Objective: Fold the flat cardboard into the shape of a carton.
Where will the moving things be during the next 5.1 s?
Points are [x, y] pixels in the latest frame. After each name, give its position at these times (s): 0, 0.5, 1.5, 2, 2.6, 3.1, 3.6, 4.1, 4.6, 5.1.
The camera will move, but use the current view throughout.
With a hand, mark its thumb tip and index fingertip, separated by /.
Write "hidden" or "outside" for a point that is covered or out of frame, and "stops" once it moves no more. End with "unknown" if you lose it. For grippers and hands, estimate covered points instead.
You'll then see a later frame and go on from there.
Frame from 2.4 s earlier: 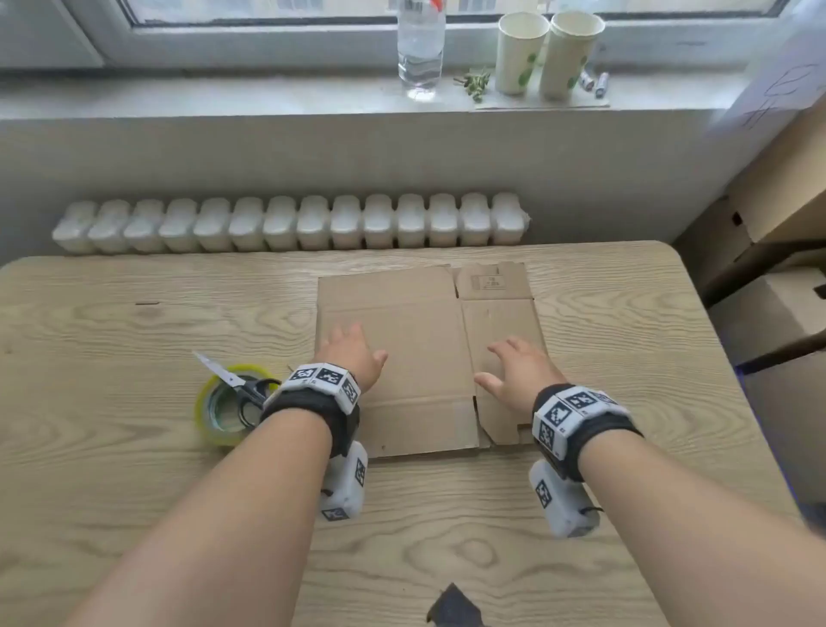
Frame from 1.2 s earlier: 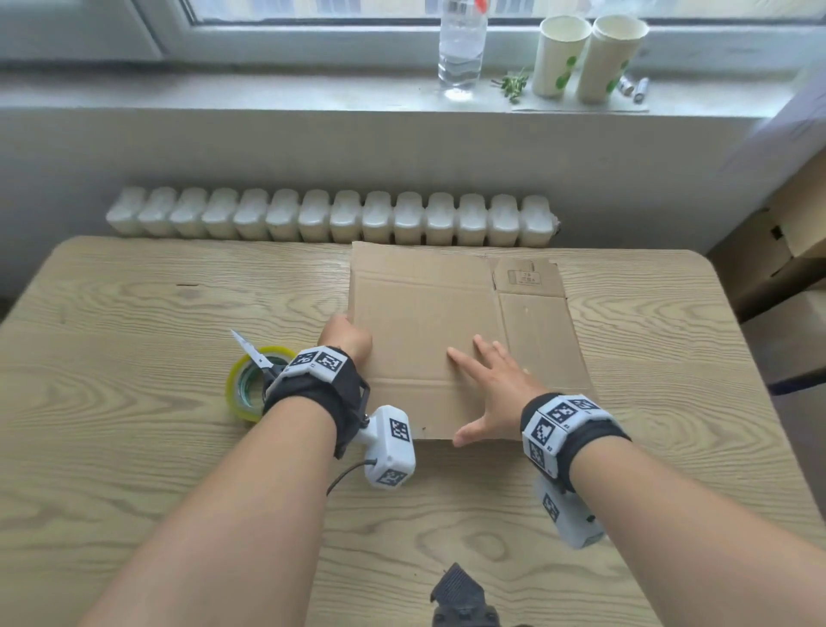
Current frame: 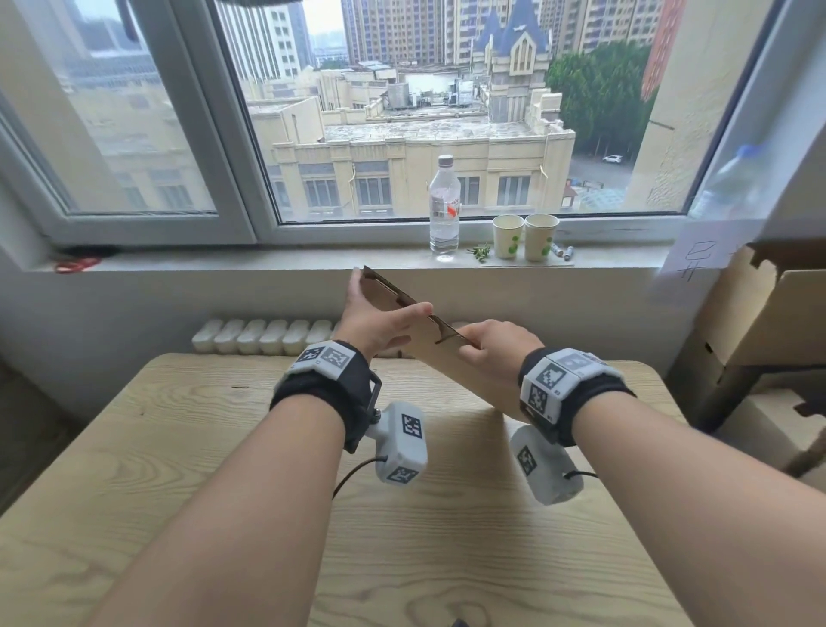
brown cardboard carton: [441, 346] [441, 355] [418, 390] [422, 404] [427, 403] [427, 410] [437, 401] [435, 401] [440, 401] [439, 377]
left hand: [433, 310]/[366, 268] [409, 328]/[388, 262] [348, 367]/[350, 356] [339, 356]/[335, 349] [340, 334]/[348, 344] [344, 441]/[353, 417] [354, 443]/[361, 423] [357, 456]/[362, 424] [363, 481]/[368, 457] [376, 423]/[375, 414]
right hand: [459, 347]/[452, 358] [431, 352]/[446, 344] [493, 354]/[501, 350] [515, 367]/[516, 364] [530, 337]/[522, 367] [519, 467]/[508, 449] [514, 460]/[509, 428] [485, 499]/[488, 461] [481, 506]/[487, 474] [465, 447]/[472, 431]

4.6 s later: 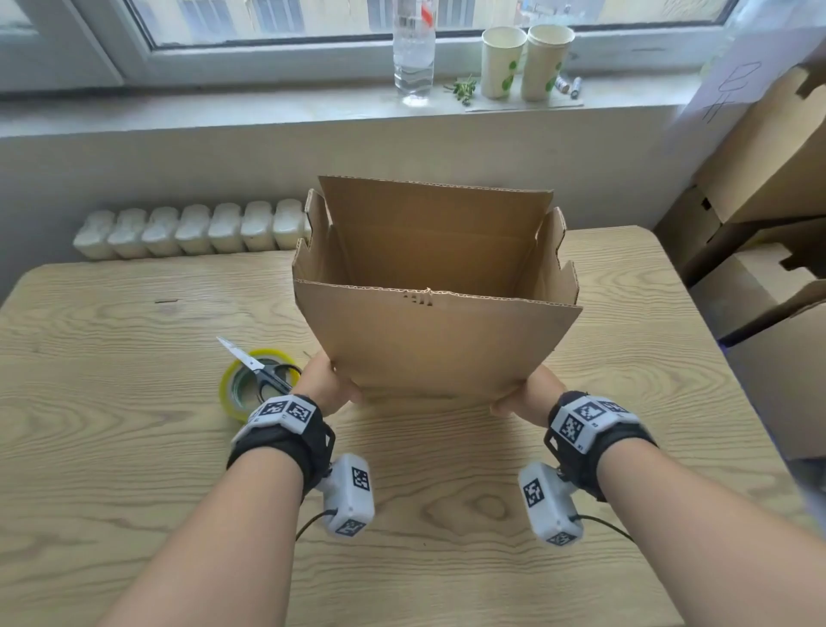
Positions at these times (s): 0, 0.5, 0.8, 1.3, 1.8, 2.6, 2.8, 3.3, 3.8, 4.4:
brown cardboard carton: [435, 300] [445, 276] [437, 267] [440, 309] [423, 305] [426, 336] [423, 344] [419, 337] [410, 325] [411, 320]
left hand: [356, 401]/[356, 373] [369, 342]/[365, 331] [345, 280]/[351, 296] [350, 353]/[331, 295] [353, 374]/[331, 333] [308, 260]/[292, 275] [318, 306]/[280, 308] [306, 319]/[332, 289] [308, 322]/[317, 254] [320, 321]/[312, 253]
right hand: [493, 409]/[494, 373] [484, 358]/[490, 338] [496, 294]/[498, 330] [508, 342]/[503, 349] [516, 312]/[516, 318] [557, 244]/[564, 253] [559, 266]/[563, 266] [544, 281]/[544, 280] [525, 249]/[512, 260] [538, 305]/[480, 286]

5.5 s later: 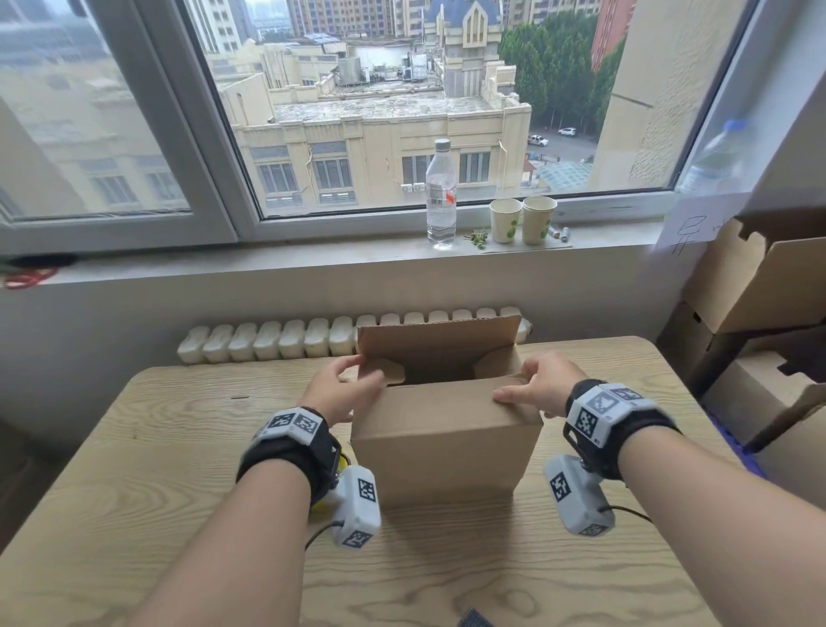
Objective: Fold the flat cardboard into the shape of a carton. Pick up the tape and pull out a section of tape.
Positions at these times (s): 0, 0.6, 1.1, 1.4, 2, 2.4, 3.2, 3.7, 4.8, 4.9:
yellow tape roll: [329, 485] [329, 485] [329, 485] [329, 485] [329, 485] [329, 485] [329, 485] [329, 485] [205, 446] [188, 434]
black-handled scissors: hidden hidden hidden hidden hidden hidden [313, 452] [253, 470] stops
left hand: [377, 368]/[367, 356] [387, 389]/[354, 324] [399, 386]/[372, 365] [384, 381]/[371, 348] [384, 380]/[372, 351] [350, 383]/[357, 373] [312, 465]/[310, 467] [256, 461]/[248, 476] [324, 489]/[320, 490] [317, 463]/[317, 468]
right hand: [489, 393]/[521, 387] [492, 396]/[518, 311] [491, 396]/[500, 368] [491, 377]/[501, 365] [441, 383]/[431, 360] [420, 382]/[413, 371] [420, 384]/[416, 376] [410, 376]/[399, 364] stops

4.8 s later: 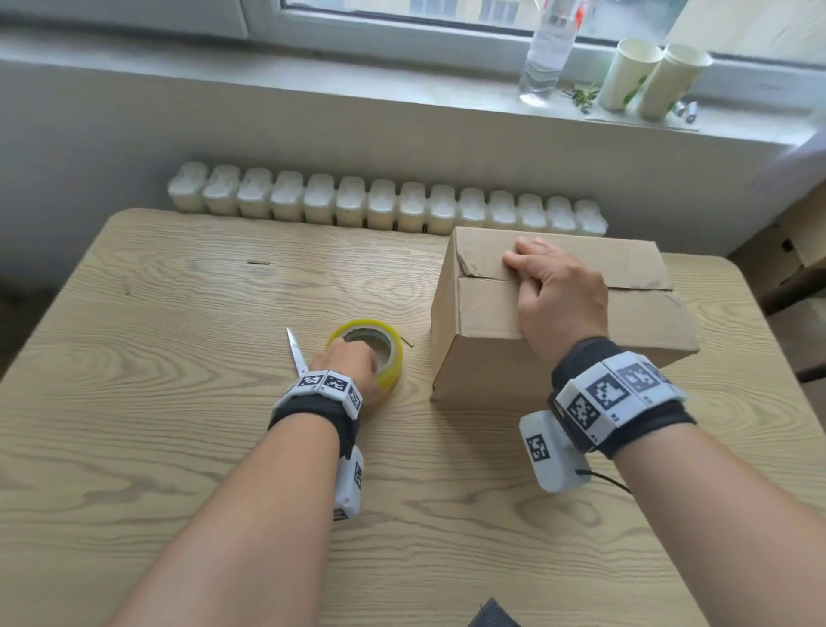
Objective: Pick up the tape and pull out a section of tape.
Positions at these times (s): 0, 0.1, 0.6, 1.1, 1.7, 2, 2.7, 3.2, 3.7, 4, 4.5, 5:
brown cardboard carton: [555, 317] [555, 321] [554, 330] stops
yellow tape roll: [365, 357] [373, 340] [414, 195] [542, 173] [634, 123] [655, 126] [710, 102] [696, 110] [709, 124] [727, 114] [768, 81] [710, 127]
left hand: [377, 383]/[370, 382] [373, 354]/[372, 359] [443, 130]/[426, 179] [634, 95]/[600, 117] [716, 46]/[732, 67] [824, 29]/[757, 74] outside/[779, 35] outside/[787, 14] outside outside outside outside/[784, 4]
right hand: [525, 270]/[508, 253] [524, 273]/[506, 254] [520, 281]/[504, 243] [611, 163]/[618, 102] [726, 94]/[700, 89] [758, 82]/[736, 43] [786, 74]/[758, 92] outside/[786, 58] outside outside outside outside

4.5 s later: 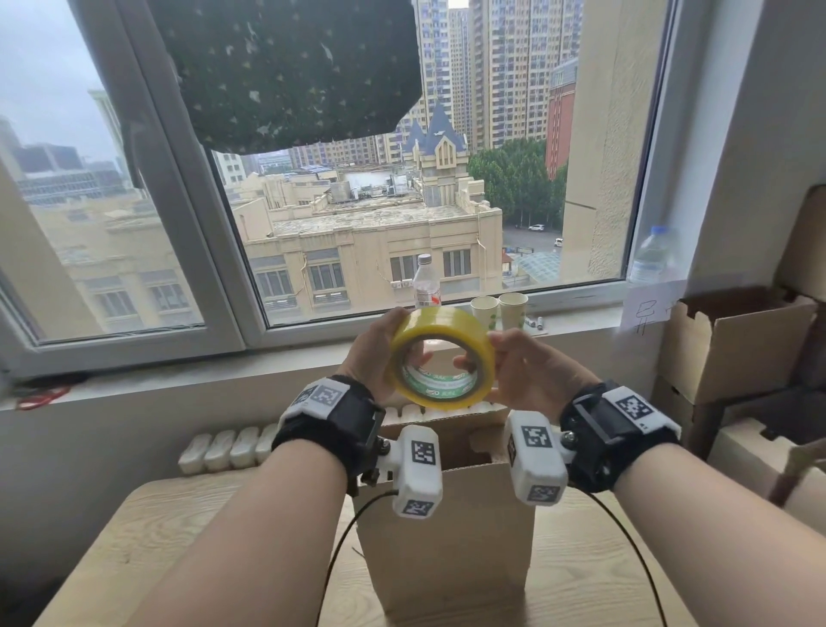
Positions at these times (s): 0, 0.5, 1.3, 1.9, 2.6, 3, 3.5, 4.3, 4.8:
yellow tape roll: [441, 358] [448, 372] [437, 375] [437, 372] [430, 379] [431, 388] [432, 386] [432, 392] [447, 376]
left hand: [413, 311]/[424, 326] [444, 319]/[442, 326] [427, 318]/[439, 342] [430, 333]/[429, 339] [421, 341]/[420, 345] [425, 353]/[423, 354] [427, 351]/[424, 353] [424, 355]/[419, 356] [410, 326]/[423, 340]
right hand: [489, 339]/[466, 345] [466, 347]/[455, 351] [467, 363]/[445, 355] [464, 353]/[448, 351] [454, 362]/[442, 368] [450, 371]/[438, 384] [460, 379]/[435, 379] [475, 402]/[438, 383] [447, 392]/[443, 367]

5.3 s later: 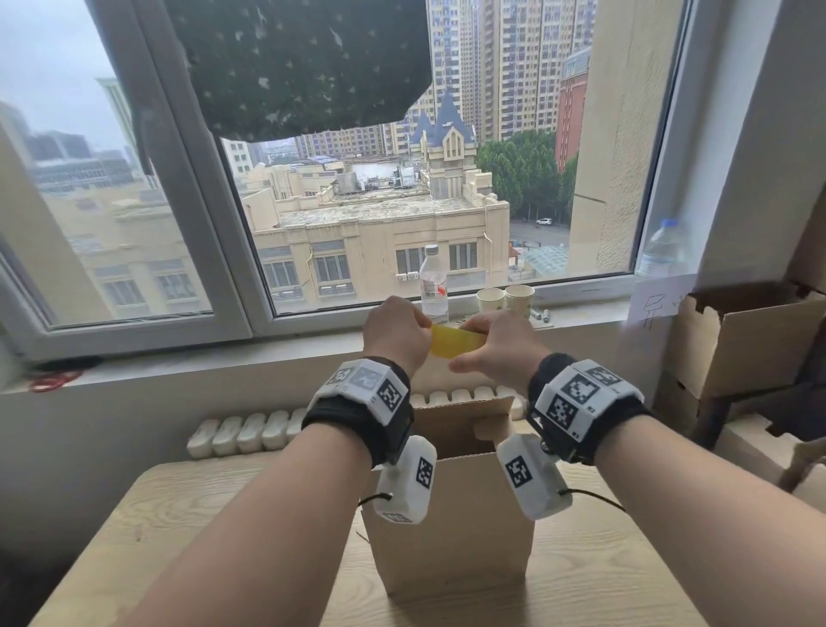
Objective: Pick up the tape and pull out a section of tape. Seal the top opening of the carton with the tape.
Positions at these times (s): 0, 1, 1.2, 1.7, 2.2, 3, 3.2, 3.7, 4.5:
yellow tape roll: [457, 343] [461, 347] [456, 352] [444, 355] [441, 355] [367, 370] [375, 383] [407, 389] [441, 427]
left hand: [423, 323]/[433, 322] [434, 325]/[428, 328] [417, 332]/[422, 332] [418, 342]/[416, 339] [414, 335]/[411, 339] [323, 365]/[330, 364] [331, 385]/[335, 381] [367, 405]/[373, 401] [398, 431]/[401, 430]
right hand: [443, 367]/[450, 340] [450, 372]/[447, 342] [443, 379]/[439, 360] [433, 377]/[433, 358] [427, 378]/[428, 352] [452, 447]/[450, 436] [458, 453]/[453, 438] [467, 456]/[470, 429] [454, 454]/[463, 417]

